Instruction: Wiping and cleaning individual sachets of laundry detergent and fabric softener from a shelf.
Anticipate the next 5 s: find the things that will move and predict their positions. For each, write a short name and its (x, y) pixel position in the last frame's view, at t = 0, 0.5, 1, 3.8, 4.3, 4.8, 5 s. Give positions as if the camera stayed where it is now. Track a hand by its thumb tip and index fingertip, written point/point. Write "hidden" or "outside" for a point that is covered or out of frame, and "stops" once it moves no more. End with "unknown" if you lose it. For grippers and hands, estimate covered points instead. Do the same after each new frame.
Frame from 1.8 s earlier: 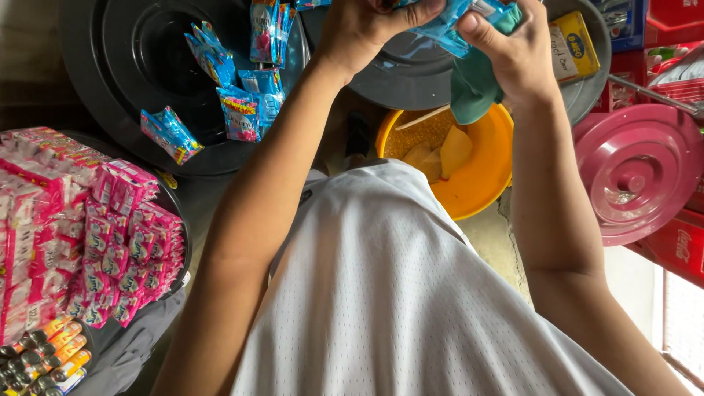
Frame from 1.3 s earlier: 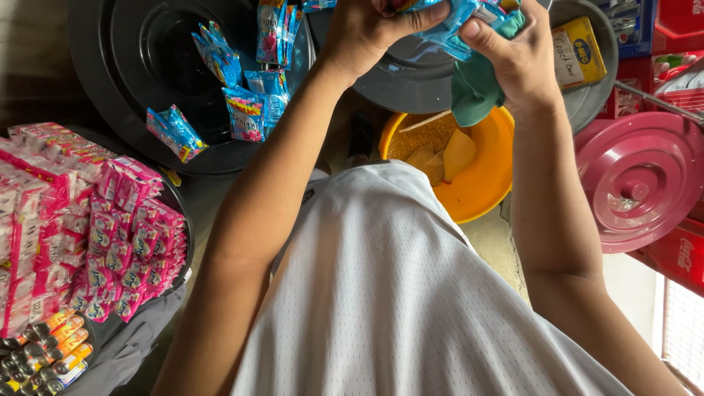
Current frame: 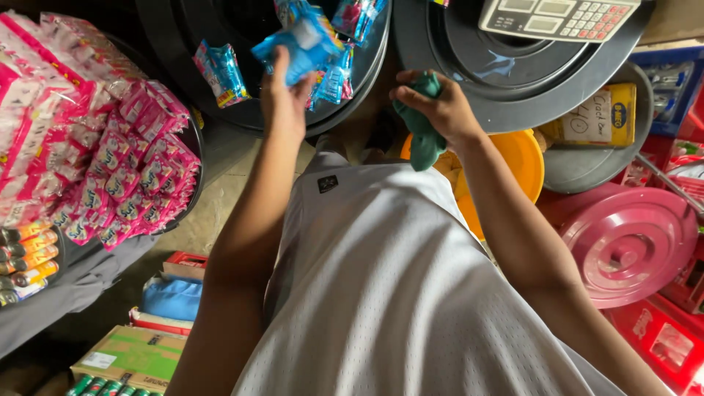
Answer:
green cloth: (425, 126) (409, 146) (403, 146) (613, 119) (517, 118) (500, 122) (482, 113)
bundle of blue sachets: (299, 48) (245, 16) stops
bundle of blue sachets: (221, 74) (221, 74) (224, 70) (594, 63) (595, 64) (539, 57) (469, 53)
left hand: (282, 54)/(293, 53) (233, 77)/(233, 78) (218, 83)/(221, 76) (574, 56)/(562, 24) unknown
right hand: (401, 92)/(400, 78) (384, 106)/(388, 113) (381, 104)/(381, 109) (607, 76)/(610, 60) (567, 77)/(547, 39) (526, 75)/(514, 40) (477, 65)/(472, 37)

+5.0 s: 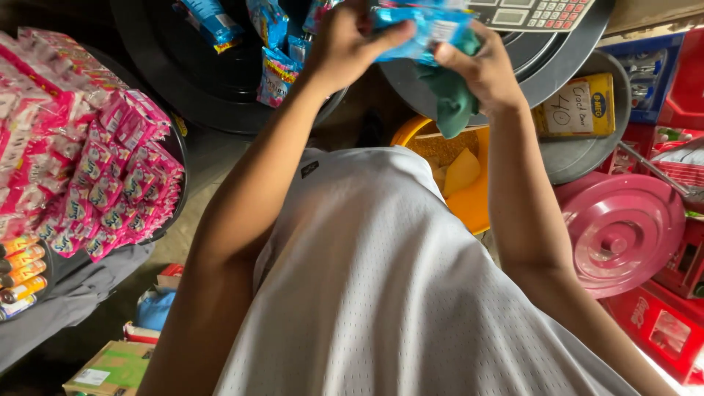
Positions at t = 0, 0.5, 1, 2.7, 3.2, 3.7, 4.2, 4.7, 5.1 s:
green cloth: (452, 97) (439, 117) (423, 120) (396, 83) (455, 73) (476, 54) (490, 48) (486, 63) (480, 67)
bundle of blue sachets: (422, 31) (174, 95) (187, 61) stops
bundle of blue and pink sachets: (277, 77) (277, 77) (277, 77) (535, 91) outside outside outside outside outside
left hand: (405, 31)/(397, 6) (168, 102)/(185, 103) (266, 91)/(260, 98) (470, 132)/(470, 7) outside unknown
right hand: (441, 48)/(436, 22) (459, 70)/(452, 81) (442, 84)/(434, 82) (433, 55)/(419, 58) (516, 24)/(469, 4) (519, 0)/outside outside (501, 2)/outside outside/(498, 8)

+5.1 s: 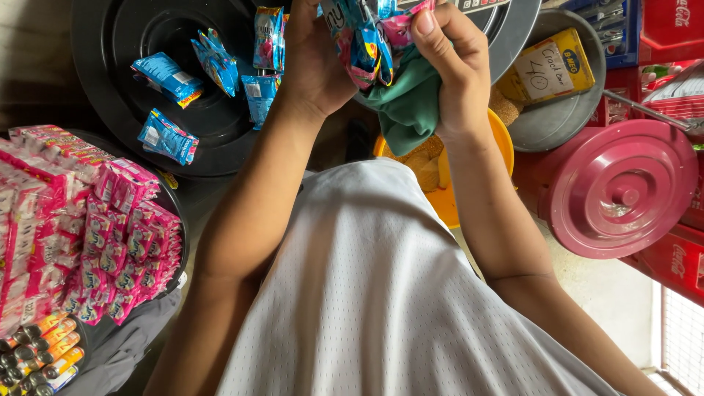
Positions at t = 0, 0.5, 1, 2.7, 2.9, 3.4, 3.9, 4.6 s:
green cloth: (407, 105) (415, 118) (438, 136) (217, 147) stops
bundle of blue and pink sachets: (368, 38) (370, 56) (408, 121) (180, 124) (175, 119) (166, 124) (151, 122) (151, 122)
bundle of blue and pink sachets: (311, 3) (311, 3) (311, 3) (311, 3) outside (398, 40) (480, 61) (455, 58)
left hand: outside (313, 3)/(373, 2) (400, 83)/(424, 106) (169, 128)/(156, 129) (165, 134)/(151, 132) (166, 146)/(158, 140) (155, 150)/(148, 148) (162, 156)/(158, 153)
right hand: (427, 20)/(415, 40) (425, 57)/(413, 64) (476, 83)/(452, 100) (320, 44)/outside (330, 16)/outside (444, 22)/(396, 22) (521, 48)/(466, 51) (487, 35)/(453, 40)

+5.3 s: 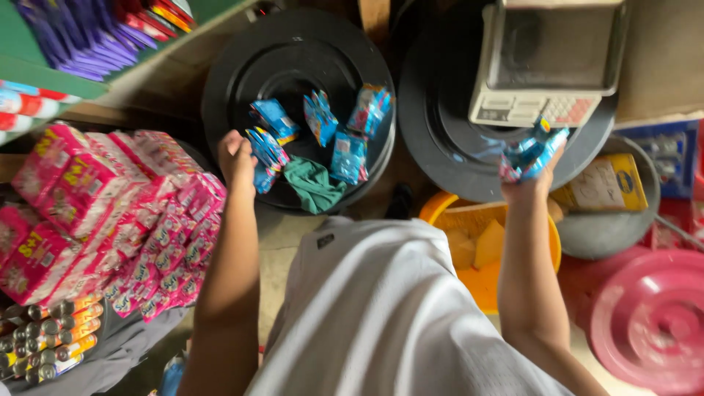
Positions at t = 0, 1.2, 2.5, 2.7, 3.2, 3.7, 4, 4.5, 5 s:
green cloth: (313, 184) (299, 167) (319, 153) stops
bundle of blue and pink sachets: (532, 152) (411, 156) (424, 93) (421, 75) (443, 75) stops
bundle of blue sachets: (320, 117) (320, 117) (320, 117) (308, 92) (330, 101) (449, 101) (478, 102) (476, 104) (477, 111)
left hand: (245, 141)/(236, 133) (331, 179)/(330, 171) (332, 101)/(303, 82) (330, 109)/(301, 95) (323, 127)/(328, 96) (464, 115)/(435, 91) (489, 116)/(463, 93) (472, 103)/(455, 96) (477, 99)/(454, 90)
right hand: (567, 143)/(534, 130) (435, 129)/(400, 147) (417, 77)/(437, 76) (418, 87)/(431, 60) (393, 110)/(407, 93) (473, 83)/(442, 88) (493, 98)/(478, 89) (508, 93)/(460, 91) (468, 116)/(462, 110)

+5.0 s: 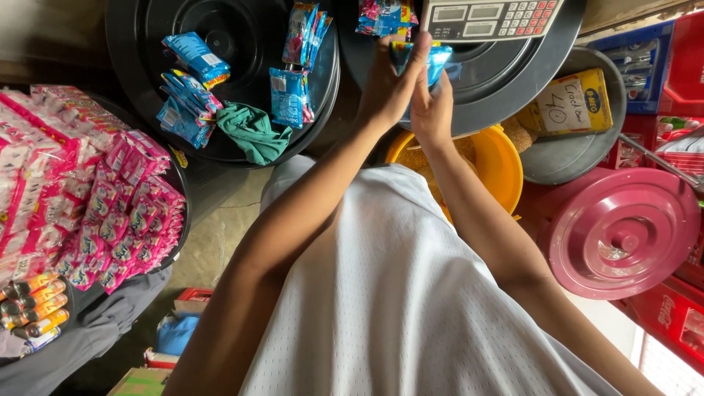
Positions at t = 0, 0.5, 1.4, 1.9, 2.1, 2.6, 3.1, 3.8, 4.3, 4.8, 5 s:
bundle of blue sachets: (425, 64) (410, 76) (421, 112) (383, 93) (338, 48) (310, 38) stops
bundle of blue and pink sachets: (306, 35) (306, 35) (318, 30) (293, 44) (250, 39) (272, 54) (343, 54) (416, 47) (463, 74) (450, 64) (444, 63)
left hand: (427, 46)/(402, 35) (403, 33)/(397, 47) (340, 49)/(312, 18) (289, 50)/(286, 30) (218, 24)/(248, 16) outside/(279, 28) (300, 6)/(345, 16) (413, 61)/(377, 7) (470, 101)/(439, 48) (461, 53)/(432, 37) (451, 52)/(422, 36)
right hand: (420, 69)/(415, 60) (404, 65)/(402, 52) (434, 95)/(418, 107) (378, 89)/(388, 89) (337, 55)/(350, 44) (346, 66)/(353, 54) (367, 93)/(380, 42) (455, 45)/(445, 40) (509, 36)/(482, 50) (497, 26)/(473, 52) (489, 24)/(467, 41)

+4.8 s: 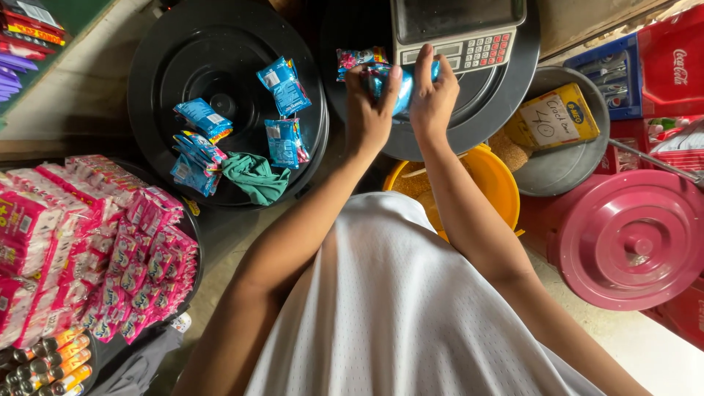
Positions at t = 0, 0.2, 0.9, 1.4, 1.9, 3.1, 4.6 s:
green cloth: (256, 177) (256, 177) (256, 177) (256, 177) (256, 177) (256, 177) (110, 116)
bundle of blue and pink sachets: (394, 86) (387, 85) (380, 88) (354, 97) (345, 94) (187, 163) (196, 51)
left hand: (398, 75)/(375, 65) (386, 74)/(363, 65) (374, 73)/(354, 72) (323, 102)/(345, 100) (313, 104)/(318, 79) (178, 164)/(197, 147) (178, 89)/(197, 71)
right hand: (427, 49)/(416, 73) (417, 48)/(408, 65) (408, 54)/(390, 70) (356, 99)/(355, 60) (354, 95)/(343, 58) (263, 163)/(256, 137) (159, 134)/(109, 118)

